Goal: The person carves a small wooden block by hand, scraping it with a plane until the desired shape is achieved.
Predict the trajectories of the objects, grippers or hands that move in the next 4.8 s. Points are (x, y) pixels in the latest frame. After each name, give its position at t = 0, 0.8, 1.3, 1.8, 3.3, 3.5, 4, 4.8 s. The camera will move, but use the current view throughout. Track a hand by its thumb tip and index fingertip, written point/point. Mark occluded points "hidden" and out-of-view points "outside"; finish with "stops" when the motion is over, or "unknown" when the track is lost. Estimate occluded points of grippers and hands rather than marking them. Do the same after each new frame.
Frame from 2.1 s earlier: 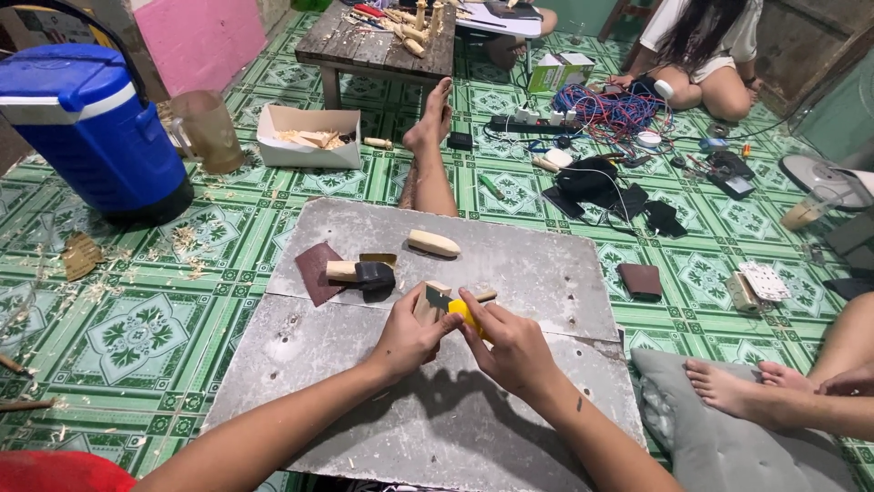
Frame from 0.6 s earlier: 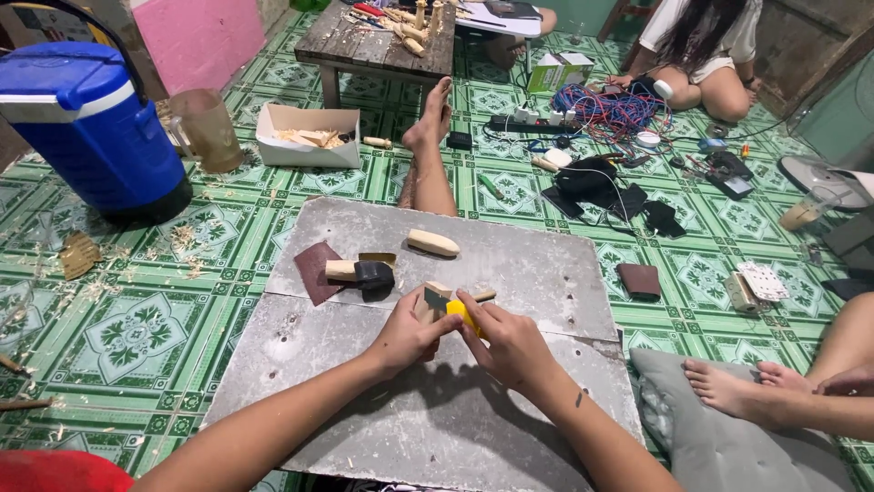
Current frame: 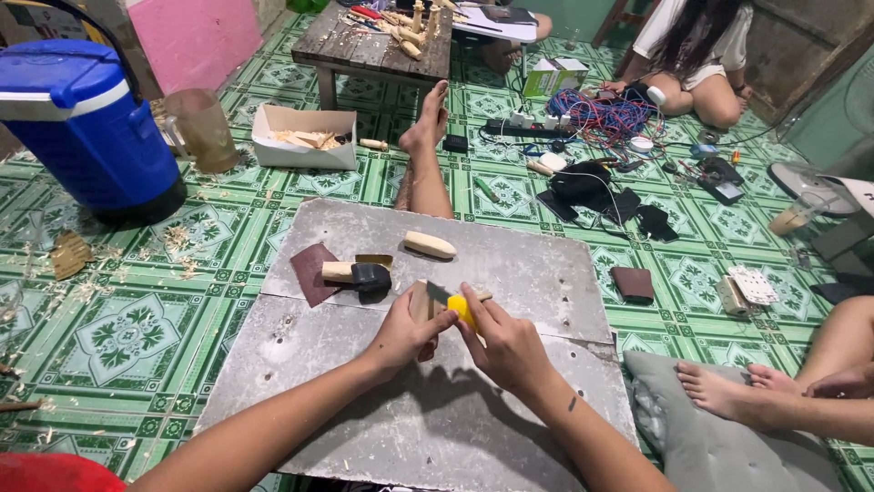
left hand: (456, 310)/(437, 307) (457, 317)/(443, 309) (458, 314)/(442, 311) (459, 311)/(441, 308) (447, 323)/(446, 292) (444, 332)/(446, 290) (443, 336)/(452, 292) (435, 333)/(445, 286)
right hand: (461, 321)/(459, 282) (457, 327)/(449, 293) (458, 327)/(452, 293) (460, 324)/(453, 290) (457, 328)/(451, 294) (454, 332)/(447, 300) (470, 318)/(463, 288) (470, 314)/(465, 281)

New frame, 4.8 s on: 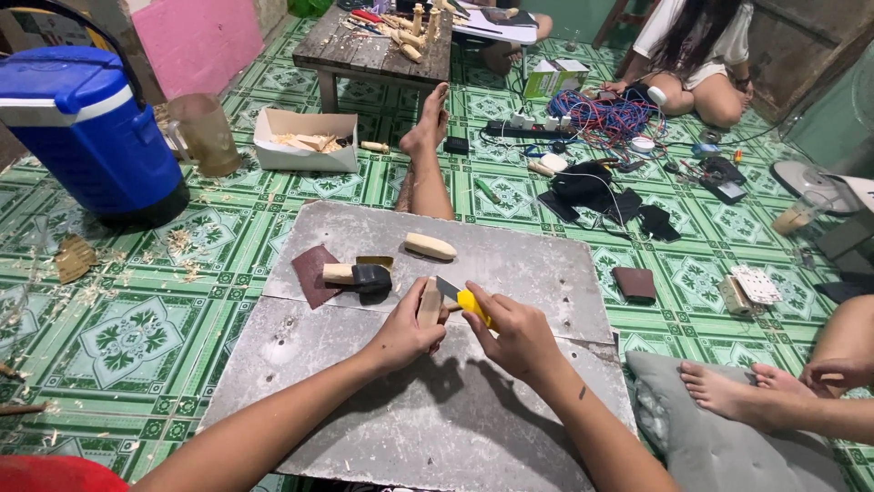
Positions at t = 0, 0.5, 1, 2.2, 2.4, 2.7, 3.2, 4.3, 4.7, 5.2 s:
yellow utility knife: (467, 301) (472, 298) (453, 316) (454, 319) (451, 325) (452, 319) (489, 280) (455, 316) (469, 301) (466, 302)
left hand: (435, 333)/(444, 287) (436, 331)/(445, 296) (435, 330)/(448, 308) (431, 336)/(444, 309) (435, 339)/(450, 318) (437, 335)/(447, 314) (434, 331)/(441, 310) (433, 334)/(444, 305) (442, 320)/(452, 297) (448, 330)/(456, 299)
right hand: (469, 314)/(464, 282) (473, 313)/(471, 286) (456, 333)/(455, 309) (456, 331)/(456, 310) (455, 336)/(452, 315) (456, 330)/(453, 312) (492, 293)/(493, 275) (458, 330)/(457, 306) (472, 315)/(473, 294) (471, 315)/(470, 295)

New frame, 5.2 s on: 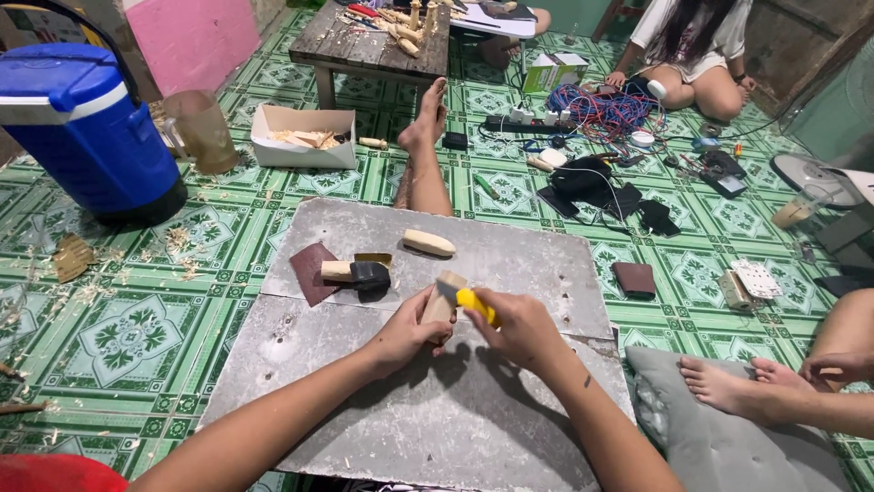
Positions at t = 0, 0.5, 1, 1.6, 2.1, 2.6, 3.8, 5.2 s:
light wooden block: (440, 305) (455, 323) (457, 319) (437, 288) (437, 286) (437, 287) (433, 281) (430, 290)
yellow utility knife: (467, 299) (483, 288) (499, 276) (457, 308) (455, 308) (455, 308) (453, 305) (447, 311)
left hand: (448, 327)/(456, 296) (446, 359)/(458, 309) (448, 348)/(459, 308) (441, 317)/(440, 270) (439, 321)/(440, 267) (438, 322)/(441, 270) (451, 309)/(428, 257) (447, 324)/(442, 284)
right hand: (472, 312)/(470, 292) (485, 301)/(489, 283) (497, 286)/(492, 268) (460, 320)/(455, 290) (459, 321)/(453, 292) (460, 321)/(454, 291) (457, 319)/(453, 288) (455, 327)/(444, 293)

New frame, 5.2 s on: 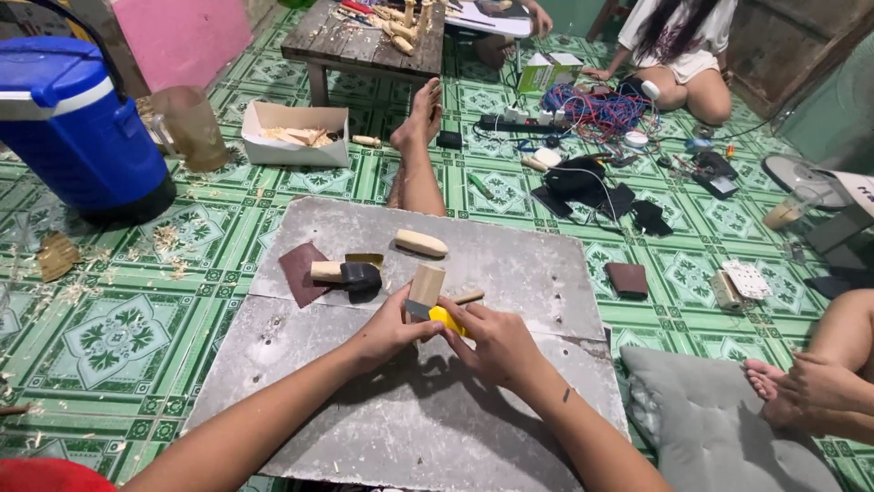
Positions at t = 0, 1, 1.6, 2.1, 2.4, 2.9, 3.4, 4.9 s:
left hand: (440, 329)/(435, 288) (447, 319)/(438, 291) (454, 316)/(436, 277) (451, 312)/(429, 270) (449, 311)/(428, 270) (447, 322)/(431, 287) (443, 319)/(424, 293) (446, 331)/(431, 279)

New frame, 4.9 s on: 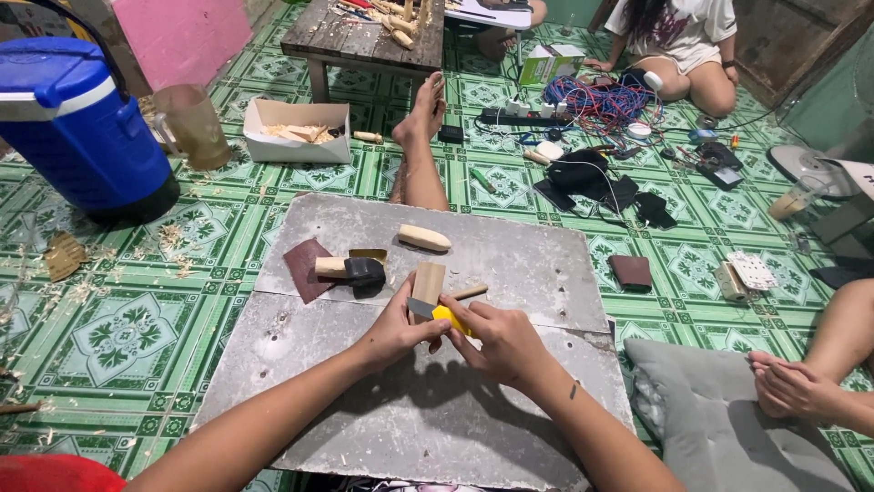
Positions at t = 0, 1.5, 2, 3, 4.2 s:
yellow utility knife: (442, 314) (443, 312) (444, 310) (453, 300) (451, 303)
left hand: (449, 325)/(434, 273) (442, 328)/(433, 278) (453, 324)/(441, 282) (454, 305)/(436, 282) (433, 316)/(435, 267)
right hand: (450, 329)/(441, 296) (451, 326)/(439, 294) (453, 324)/(442, 293) (459, 314)/(452, 283) (464, 315)/(452, 280)

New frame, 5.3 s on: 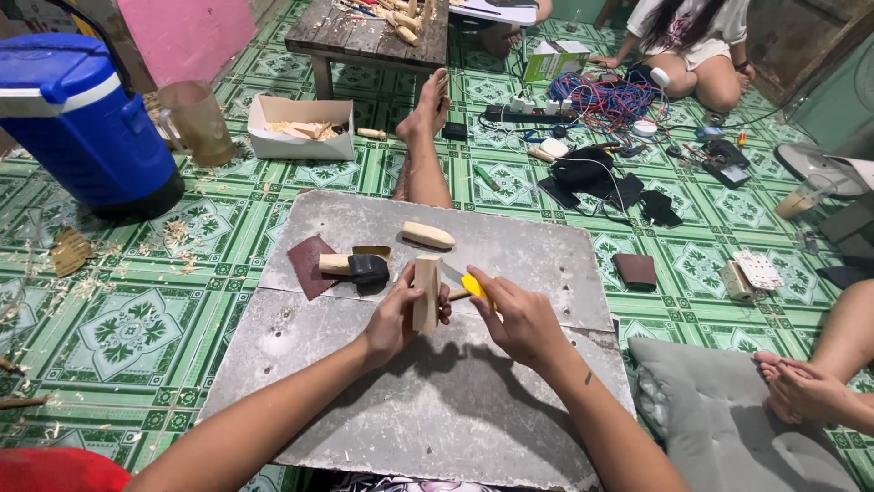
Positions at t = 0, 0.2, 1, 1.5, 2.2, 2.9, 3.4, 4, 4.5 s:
yellow utility knife: (471, 284) (459, 300) (450, 301) (449, 301) (446, 305) (448, 304) (447, 307) (449, 305) (454, 294)
left hand: (417, 288)/(433, 253) (429, 311)/(437, 257) (458, 313)/(444, 283) (458, 309)/(439, 286) (456, 317)/(448, 293) (456, 309)/(443, 300) (456, 318)/(450, 301) (454, 314)/(444, 305) (453, 298)/(435, 308)
right hand: (475, 297)/(468, 267) (461, 312)/(454, 280) (458, 315)/(448, 282) (458, 313)/(450, 283) (454, 315)/(444, 283) (456, 313)/(447, 282) (456, 316)/(445, 283) (457, 314)/(446, 281) (461, 306)/(457, 273)

